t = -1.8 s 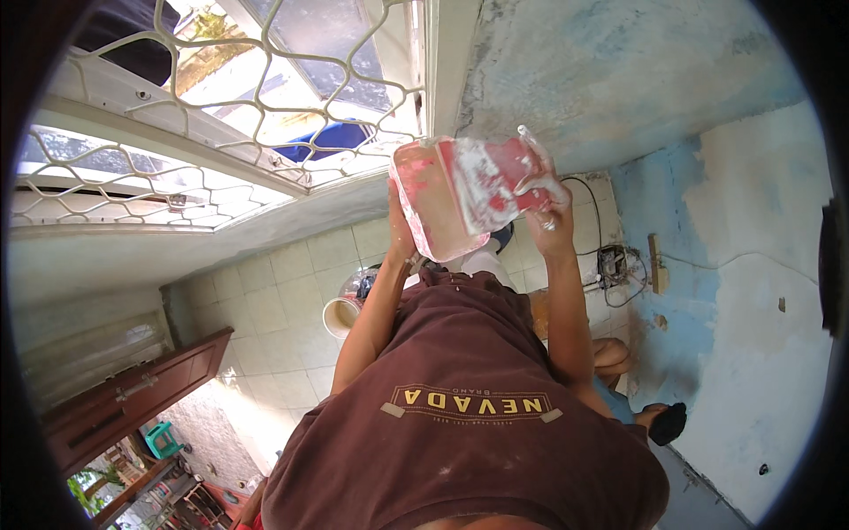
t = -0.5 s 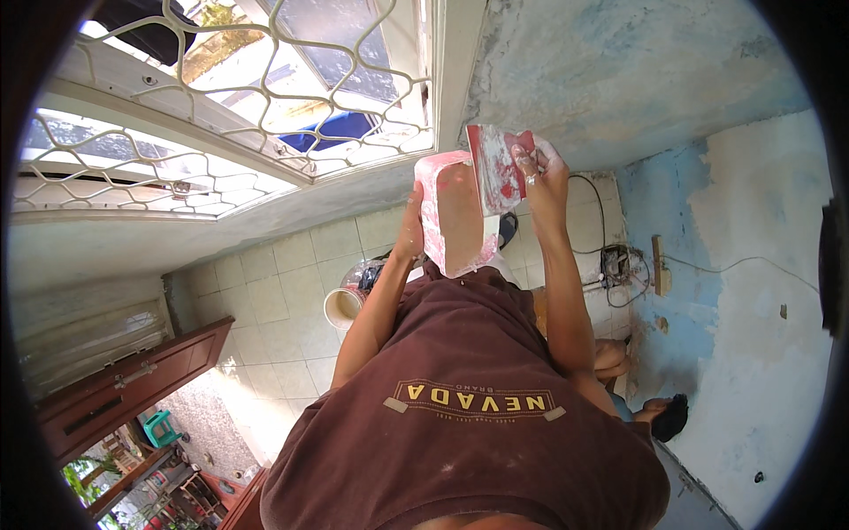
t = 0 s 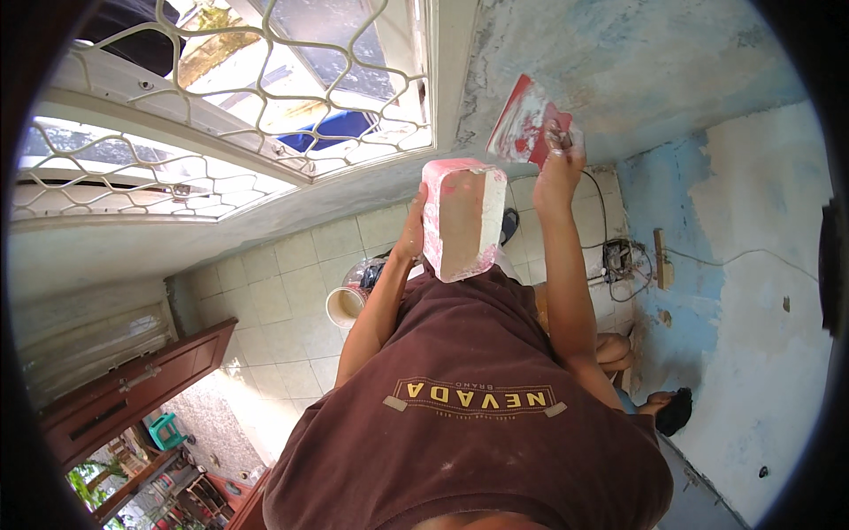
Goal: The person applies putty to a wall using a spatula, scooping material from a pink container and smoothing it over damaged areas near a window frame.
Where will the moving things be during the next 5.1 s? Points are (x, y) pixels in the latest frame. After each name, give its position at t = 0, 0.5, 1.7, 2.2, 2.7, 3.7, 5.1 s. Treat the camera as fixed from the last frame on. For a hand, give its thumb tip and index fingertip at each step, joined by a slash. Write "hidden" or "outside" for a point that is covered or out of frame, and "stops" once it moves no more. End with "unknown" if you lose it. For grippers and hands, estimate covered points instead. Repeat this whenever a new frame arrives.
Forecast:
pink plastic putty container: (463, 219) (439, 195) (459, 216) (453, 215) (431, 187) (452, 190) (439, 183)
red putty spatula: (529, 125) (487, 179) (497, 155) (535, 117) (466, 207) (509, 142) (542, 40)
left hand: (419, 185)/(456, 181) (390, 172)/(428, 158) (413, 183)/(454, 177) (410, 182)/(448, 176) (383, 172)/(417, 151) (408, 177)/(445, 171) (394, 174)/(432, 161)
right hand: (551, 125)/(555, 123) (519, 200)/(509, 173) (512, 135)/(521, 121) (551, 124)/(557, 114) (496, 213)/(499, 198) (530, 159)/(531, 145) (567, 19)/(549, 29)

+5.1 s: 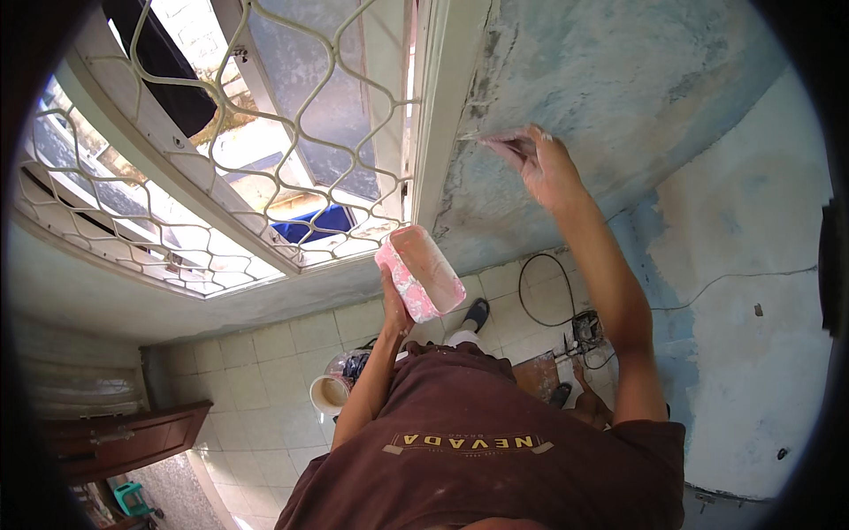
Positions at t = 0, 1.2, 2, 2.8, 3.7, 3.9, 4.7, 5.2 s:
pink plastic putty container: (421, 273) (418, 270) (414, 272) (409, 279) (415, 281) (414, 283) (467, 262) (458, 272)
red putty spatula: (504, 144) (491, 151) (495, 117) (500, 113) (518, 96) (478, 175) (528, 211) (526, 181)
left hand: (382, 265)/(413, 254) (379, 261)/(409, 248) (374, 263)/(404, 249) (368, 272)/(396, 256) (375, 277)/(403, 260) (370, 284)/(395, 258) (428, 270)/(446, 242) (420, 283)/(436, 250)
right hand: (523, 124)/(510, 135) (519, 141)/(506, 148) (534, 107)/(521, 112) (541, 115)/(522, 114) (555, 89)/(528, 84) (511, 181)/(498, 168) (538, 237)/(536, 236) (539, 209)/(524, 178)

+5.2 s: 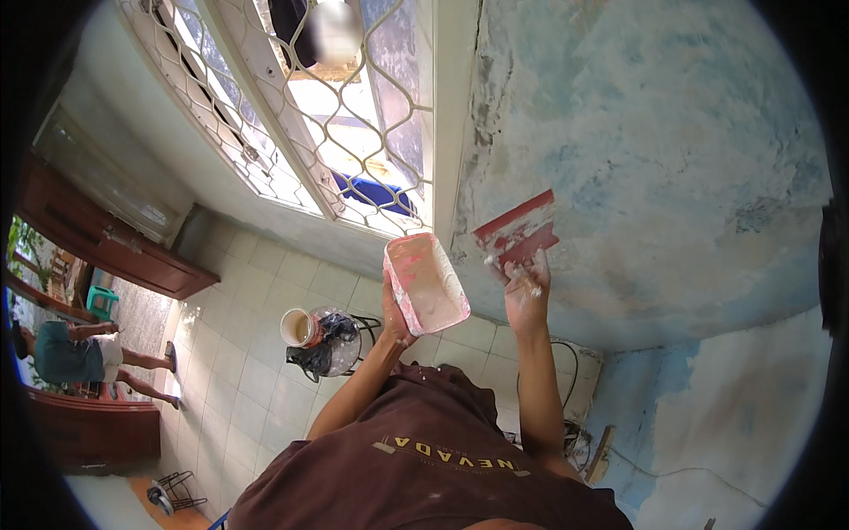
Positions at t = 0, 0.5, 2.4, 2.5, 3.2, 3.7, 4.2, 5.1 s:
pink plastic putty container: (426, 284) (414, 249) (398, 255) (397, 255) (406, 268) (428, 305) (450, 325) (428, 338)
red putty spatula: (519, 232) (503, 158) (581, 80) (573, 88) (426, 274) (460, 318) (444, 348) (470, 342)
left hand: (384, 269)/(422, 254) (375, 231)/(410, 223) (370, 227)/(405, 226) (368, 227)/(403, 226) (371, 239)/(416, 233) (398, 279)/(440, 274) (417, 301)/(455, 300) (410, 300)/(448, 309)
right hand: (513, 262)/(524, 231) (514, 167)/(530, 166) (594, 76)/(615, 84) (584, 83)/(604, 91) (438, 277)/(450, 271) (465, 328)/(481, 312) (455, 345)/(469, 336) (487, 344)/(494, 335)

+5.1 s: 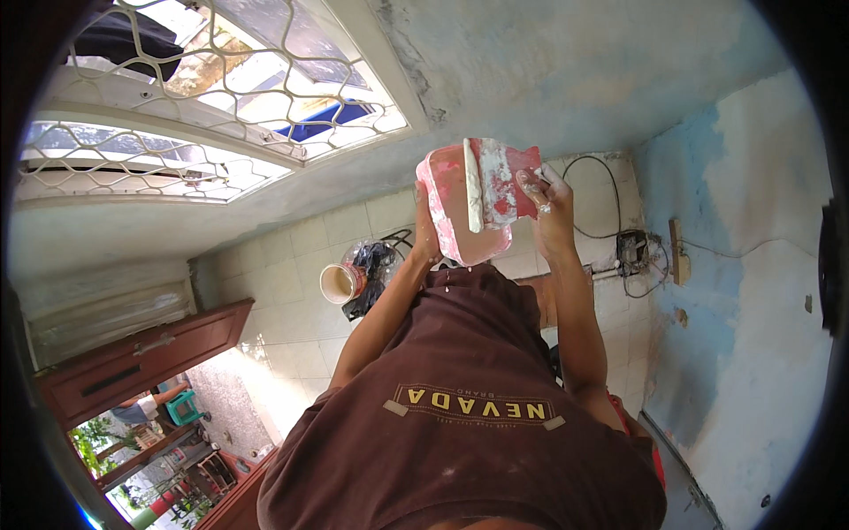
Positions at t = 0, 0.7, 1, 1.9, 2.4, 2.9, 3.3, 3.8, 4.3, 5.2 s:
pink plastic putty container: (458, 207) (412, 139) (404, 135) (386, 128) (381, 120) (373, 124) (366, 125) (369, 129) (375, 122) (375, 118)
red putty spatula: (501, 183) outside outside outside hidden hidden outside hidden hidden hidden
left hand: (413, 179)/(458, 167) (356, 131)/(404, 107) (348, 124)/(396, 100) (330, 121)/(378, 97) (325, 117)/(369, 89) (316, 121)/(362, 91) (308, 125)/(360, 90) (311, 130)/(360, 95) (315, 126)/(363, 90) (314, 120)/(365, 86)
right hand: (521, 174)/(522, 162) outside unknown

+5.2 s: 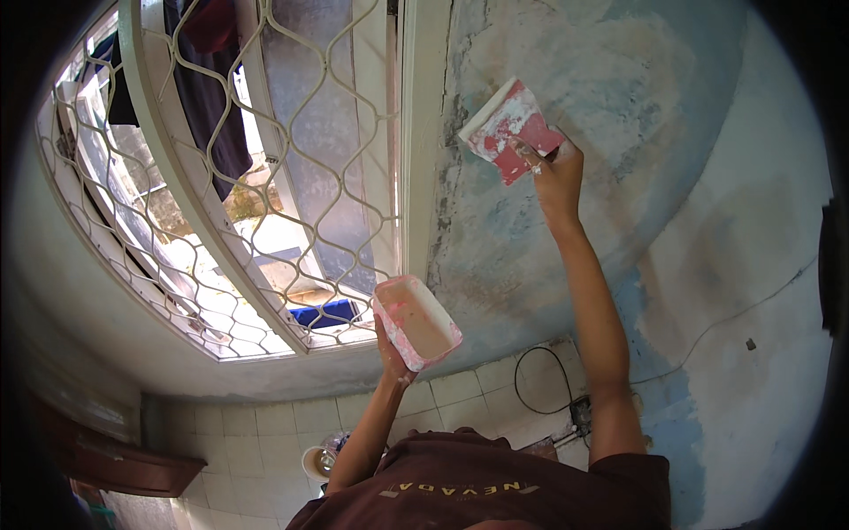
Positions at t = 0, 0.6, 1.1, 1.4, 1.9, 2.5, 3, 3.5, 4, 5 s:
pink plastic putty container: (417, 322) (409, 324) (404, 330) (411, 325) (408, 330) (405, 329) (408, 328) (408, 326) (418, 331) (413, 347)
red putty spatula: (509, 130) (440, 84) (505, 109) (466, 60) (485, 121) (480, 144) (440, 155) (472, 108) (536, 120) (469, 109)
left hand: (374, 316)/(408, 298) (367, 312)/(403, 296) (362, 321)/(398, 306) (368, 314)/(404, 299) (368, 318)/(405, 305) (366, 316)/(402, 302) (369, 316)/(402, 302) (370, 315)/(405, 300) (379, 318)/(414, 306) (374, 338)/(404, 322)
right hand: (517, 141)/(522, 134) (423, 122)/(437, 83) (501, 128)/(510, 111) (471, 103)/(473, 73) (471, 153)/(475, 119) (468, 156)/(471, 131) (444, 187)/(448, 165) (485, 154)/(473, 112) (530, 165)/(532, 128) (500, 136)/(466, 112)

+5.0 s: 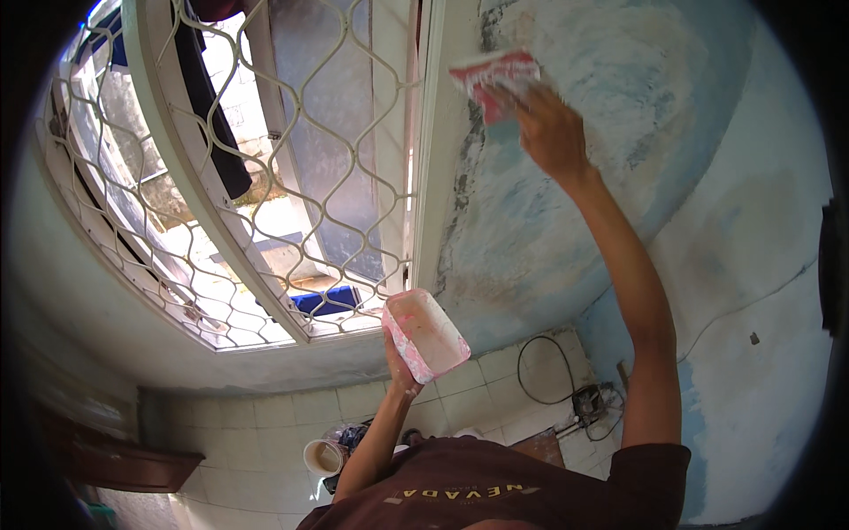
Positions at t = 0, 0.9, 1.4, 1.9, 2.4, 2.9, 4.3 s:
pink plastic putty container: (424, 335) (429, 332) (438, 320) (425, 337) (428, 334) (419, 325) (429, 303)
red putty spatula: (496, 82) (479, 153) (495, 100) (475, 242) (550, 1) outside outside
left hand: (383, 326)/(415, 309) (388, 324)/(419, 304) (396, 313)/(428, 295) (385, 325)/(414, 309) (388, 321)/(418, 305) (379, 314)/(410, 297) (383, 292)/(418, 274)
right hand: (526, 112)/(493, 85) (501, 181)/(478, 163) (518, 135)/(491, 108) (494, 256)/(482, 237) (553, 9)/(563, 12) outside (477, 2)/outside

